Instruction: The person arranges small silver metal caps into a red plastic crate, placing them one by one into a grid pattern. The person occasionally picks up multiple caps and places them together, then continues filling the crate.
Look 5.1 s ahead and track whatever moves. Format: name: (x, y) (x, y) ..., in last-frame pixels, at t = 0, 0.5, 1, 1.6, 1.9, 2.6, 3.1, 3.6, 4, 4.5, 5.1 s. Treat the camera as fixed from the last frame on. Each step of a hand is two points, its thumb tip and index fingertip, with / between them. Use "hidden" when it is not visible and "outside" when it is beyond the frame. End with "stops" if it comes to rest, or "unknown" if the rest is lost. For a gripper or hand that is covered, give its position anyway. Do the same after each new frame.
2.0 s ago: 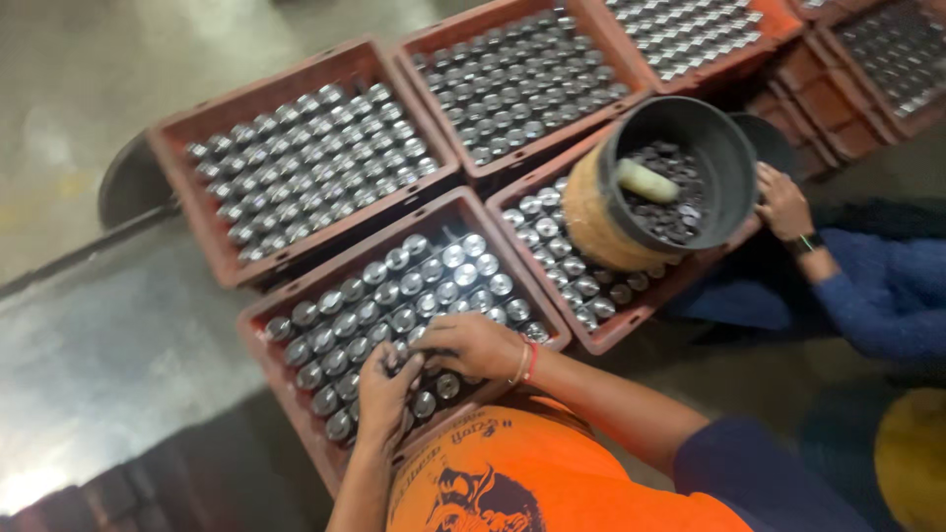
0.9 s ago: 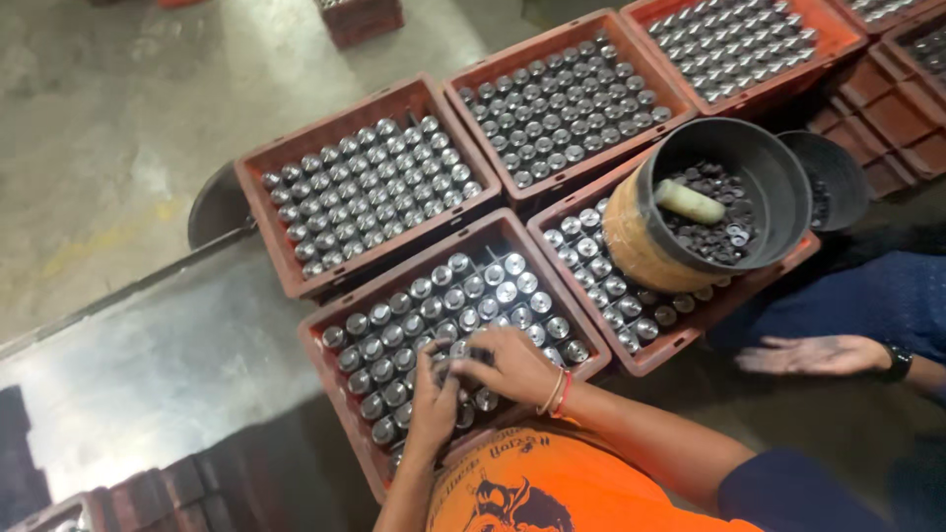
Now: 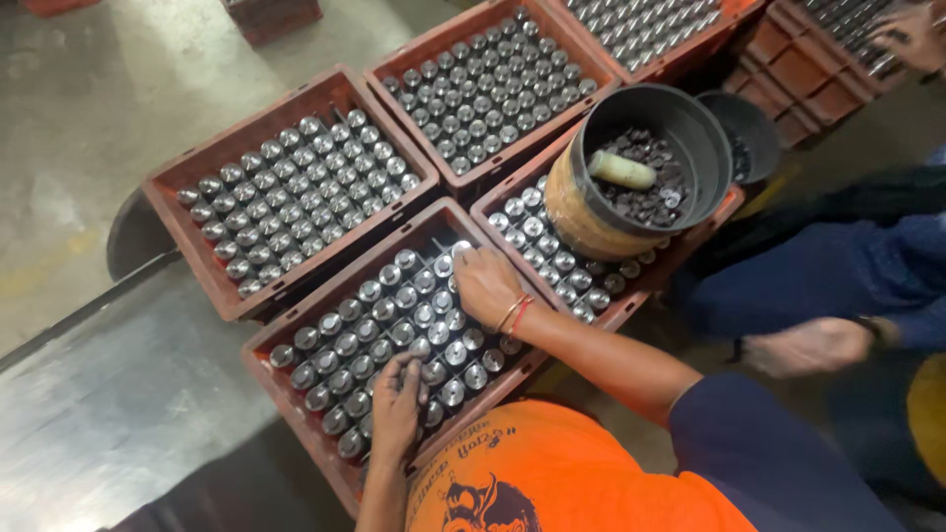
handful of small dark caps: (412, 383) (431, 387) (431, 385) (427, 386) (404, 379) (442, 381) (384, 409) (432, 393) (424, 386) (418, 391) (429, 381)
left hand: (417, 363)/(423, 355) (430, 371)/(429, 358) (425, 366)/(410, 330) (425, 375)/(408, 339) (401, 373)/(398, 360) (441, 392)/(415, 331) (382, 400)/(376, 390) (422, 397)/(429, 386) (421, 390)/(419, 364) (412, 394)/(412, 372) (435, 388)/(419, 363)
right hand: (455, 284)/(455, 273) (452, 325)/(455, 318) (490, 287)/(481, 269) (452, 331)/(445, 325) (457, 285)/(463, 284) (444, 386)/(446, 372) (420, 358)/(419, 352) (423, 382)/(410, 365) (430, 380)/(424, 362) (436, 337)/(441, 334) (436, 371)/(428, 357)

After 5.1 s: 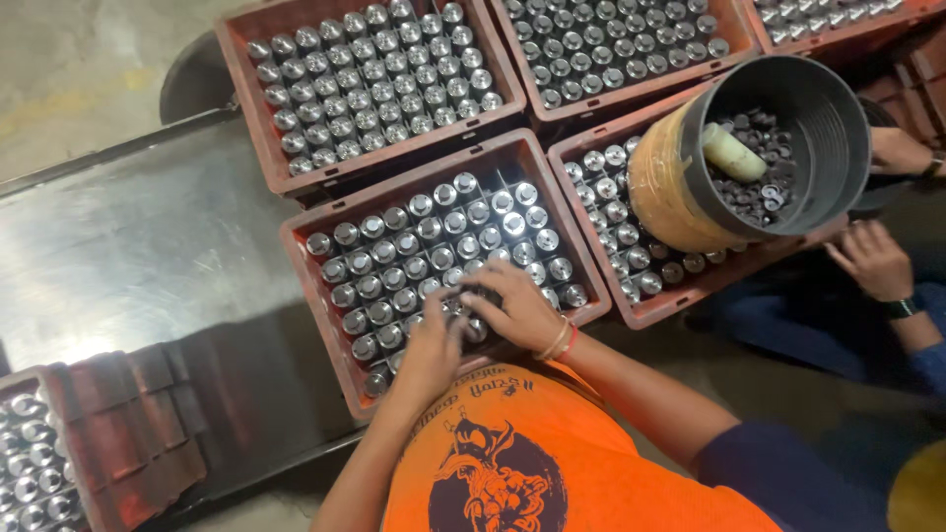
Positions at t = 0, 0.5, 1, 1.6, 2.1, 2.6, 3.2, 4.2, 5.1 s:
handful of small dark caps: (455, 313) (475, 325) (459, 320) (453, 312) (443, 311) (458, 315) (444, 308) (444, 298) (440, 315)
left hand: (459, 322)/(450, 293) (494, 347)/(478, 287) (472, 333)/(479, 285) (456, 310)/(464, 296) (457, 309)/(454, 276) (472, 314)/(460, 266) (448, 320)/(458, 294) (464, 296)/(463, 263) (443, 314)/(447, 293)
right hand: (466, 306)/(462, 290) (474, 331)/(471, 324) (465, 316)/(455, 321) (492, 256)/(496, 245) (501, 280)/(496, 261) (482, 324)/(470, 303) (528, 264)/(528, 258) (540, 240)/(548, 241) (548, 265)/(549, 247)

